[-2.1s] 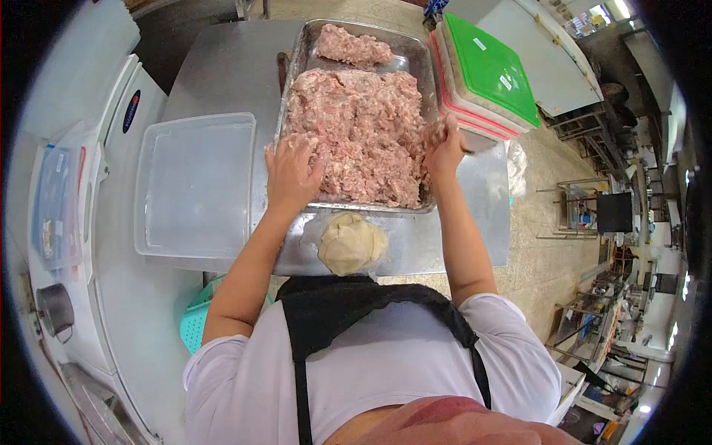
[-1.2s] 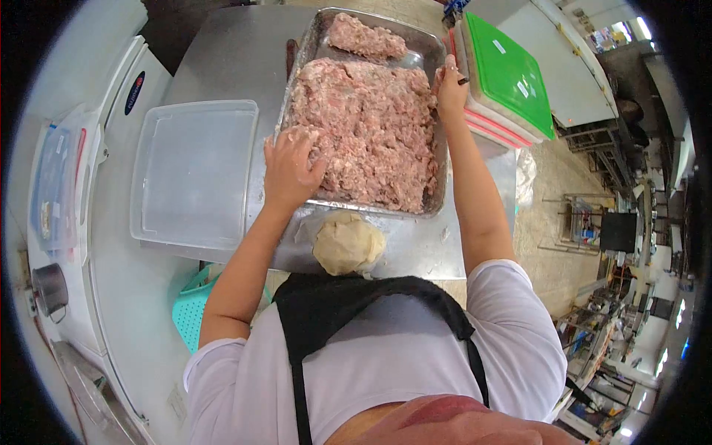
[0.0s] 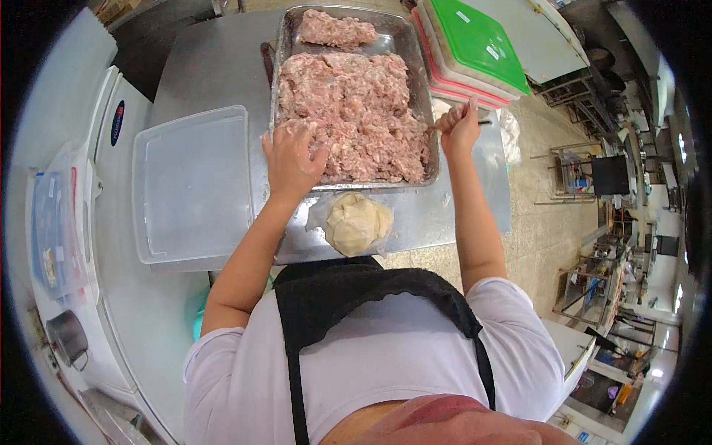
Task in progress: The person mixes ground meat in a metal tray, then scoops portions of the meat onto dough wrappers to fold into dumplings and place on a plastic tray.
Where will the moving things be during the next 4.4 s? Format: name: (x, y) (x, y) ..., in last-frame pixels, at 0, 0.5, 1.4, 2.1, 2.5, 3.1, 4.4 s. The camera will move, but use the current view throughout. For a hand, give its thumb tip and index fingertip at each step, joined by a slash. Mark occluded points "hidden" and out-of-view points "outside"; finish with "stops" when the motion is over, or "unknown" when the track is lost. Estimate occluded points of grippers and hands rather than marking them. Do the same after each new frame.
dark-handled mixing utensil: (447, 127) (434, 119) (421, 135) (433, 100) (451, 91) (436, 122) (482, 100)
left hand: (323, 143)/(317, 121) (321, 143)/(314, 119) (322, 146)/(313, 123) (376, 175)/(369, 150) (352, 149)/(342, 132) (321, 122)/(308, 115) (396, 128)/(402, 110)
right hand: (476, 94)/(461, 114) (449, 66)/(440, 93) (427, 89)/(426, 123) (430, 51)/(435, 91) (449, 50)/(444, 86) (422, 91)/(422, 122) (492, 65)/(481, 97)

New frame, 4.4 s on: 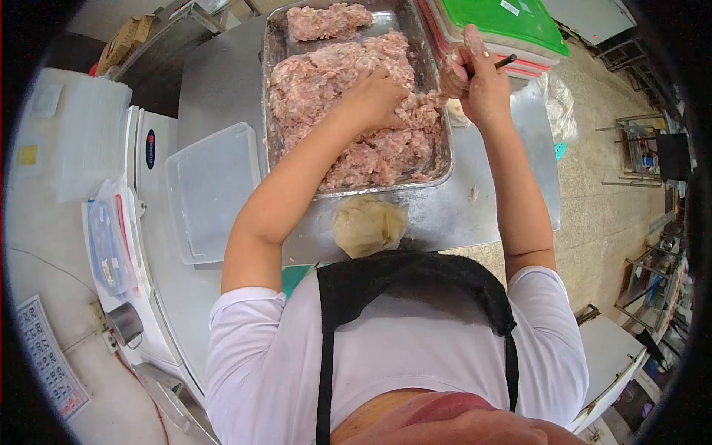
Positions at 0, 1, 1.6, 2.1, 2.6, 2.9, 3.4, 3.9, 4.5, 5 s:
dark-handled mixing utensil: (467, 78) (423, 45) (410, 15) (430, 25) (437, 105) (411, 95) (280, 57) (288, 33) (333, 97) (388, 144)
large mass of ground meat: (356, 113) (351, 114) (358, 115) (362, 116) (355, 120) (339, 122) (324, 125) (331, 126) (328, 124) (351, 113)
left hand: (394, 121)/(401, 97) (349, 142)/(349, 134) (371, 78)/(362, 59) (375, 67)/(366, 54) (351, 83)/(358, 66) (275, 108)/(275, 81) (283, 115)/(276, 96) (284, 118)/(275, 100) (282, 119)/(278, 98) (355, 58)/(348, 42)
right hand: (469, 23)/(468, 73) outside/(419, 29) outside/(395, 16) outside/(402, 21) (428, 72)/(423, 91) (393, 63)/(402, 93) (252, 38)/(259, 54) (269, 25)/(269, 39) (310, 71)/(321, 94) (367, 139)/(370, 150)

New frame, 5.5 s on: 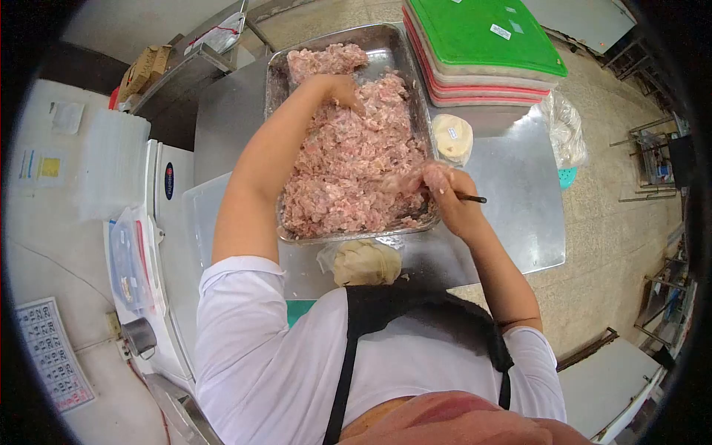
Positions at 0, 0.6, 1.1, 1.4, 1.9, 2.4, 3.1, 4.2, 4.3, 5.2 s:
dark-handled mixing utensil: (435, 192) (423, 183) (418, 178) (425, 185) (428, 177) (435, 160) (419, 142) (429, 139) (432, 142) (433, 160)
left hand: (358, 111)/(348, 98) (347, 123)/(342, 108) (351, 124)/(343, 112) (373, 128)/(355, 121) (374, 135)/(349, 106) (332, 108)/(312, 89) (320, 93)/(319, 87) (366, 103)/(360, 106) (372, 108)/(357, 99) (334, 101)/(320, 94)
right hand: (427, 167)/(412, 186) (411, 159)/(406, 169) (403, 160)/(404, 167) (409, 169)/(409, 174) (412, 159)/(409, 169) (431, 127)/(413, 147) (405, 136)/(410, 129) (411, 117)/(423, 145) (413, 118)/(424, 146) (417, 138)/(424, 166)

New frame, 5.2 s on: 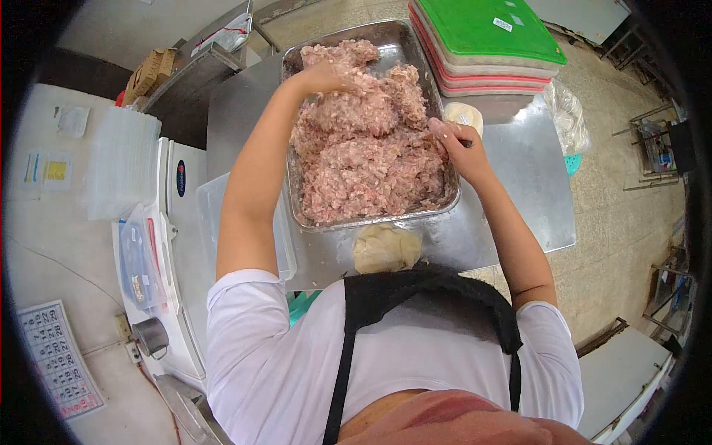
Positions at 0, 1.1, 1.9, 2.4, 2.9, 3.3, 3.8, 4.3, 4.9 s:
dark-handled mixing utensil: (451, 141) (462, 124) (425, 111) (350, 64) (333, 118) (348, 137) (369, 139) (351, 73) (322, 151)
large mass of ground meat: (366, 149) (385, 144) (368, 145) (354, 157) (342, 166) (332, 169) (358, 160) (346, 158) (334, 164)
left hand: (351, 91)/(336, 85) (412, 63)/(404, 47) (364, 85)/(360, 70) (330, 119)/(331, 108) (308, 162)/(314, 147) (297, 146)/(300, 134) (342, 149)/(340, 141) (305, 171)/(306, 158) (288, 179)/(277, 157)
right hand: (435, 120)/(442, 147) (449, 96)/(458, 129) (414, 83)/(407, 104) (349, 27)/(357, 65) (323, 87)/(330, 107) (345, 115)/(354, 128) (376, 142)/(381, 141) (372, 60)/(378, 60) (327, 149)/(334, 145)

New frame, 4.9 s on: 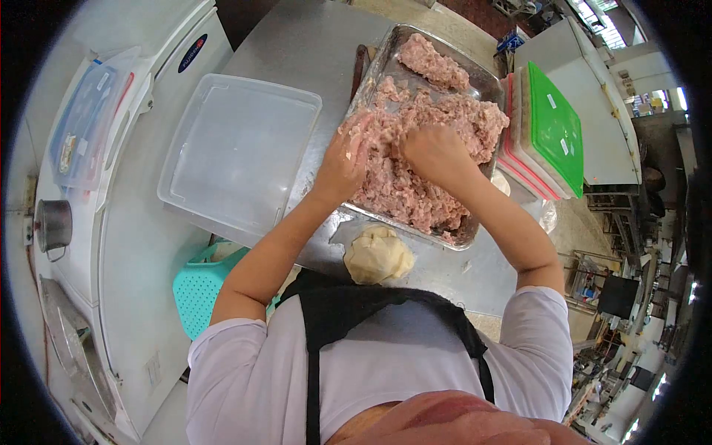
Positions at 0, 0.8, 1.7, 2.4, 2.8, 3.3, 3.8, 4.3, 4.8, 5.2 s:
dark-handled mixing utensil: (407, 138) (425, 140) (440, 99) (437, 107) (423, 115) (403, 108) (391, 92) (409, 172) (417, 148) (422, 131)
left hand: (361, 139)/(370, 111) (374, 149)/(377, 125) (375, 151)/(382, 125) (372, 145)/(380, 122) (365, 142)/(372, 115) (362, 140)/(362, 107) (355, 138)/(351, 102) (374, 148)/(372, 114) (372, 149)/(374, 116) (367, 144)/(375, 116)
right hand: (415, 141)/(421, 141) (435, 139)/(442, 140) (459, 100)/(461, 102) (455, 110)/(456, 111) (448, 110)/(449, 110) (419, 108)/(423, 109) (412, 82)/(415, 83) (424, 175)/(429, 175) (447, 164)/(452, 164) (441, 140)/(444, 142)

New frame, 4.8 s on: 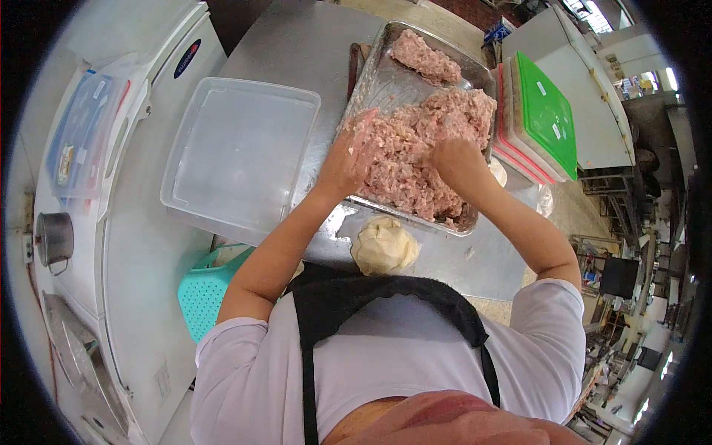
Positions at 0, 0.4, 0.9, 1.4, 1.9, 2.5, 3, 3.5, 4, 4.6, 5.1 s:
dark-handled mixing utensil: (417, 138) (420, 123) (427, 136) (434, 150) (419, 185) (464, 218) (478, 218) (474, 173) (501, 110) (488, 152) (496, 104)
left hand: (375, 141)/(375, 110) (370, 136)/(376, 110) (373, 139)/(377, 112) (362, 132)/(369, 107) (359, 127)/(372, 106) (370, 134)/(381, 114) (373, 137)/(384, 111) (377, 143)/(382, 118) (380, 140)/(384, 119) (375, 141)/(383, 120) (373, 136)/(381, 117)
right hand: (446, 153)/(450, 153) (438, 130)/(441, 133) (446, 159)/(448, 162) (445, 154)/(450, 152) (421, 185)/(428, 189) (462, 209)/(477, 218) (482, 217)/(495, 220) (473, 174)/(486, 178) (506, 110)/(508, 113) (502, 154)/(503, 158) (507, 103)/(518, 107)

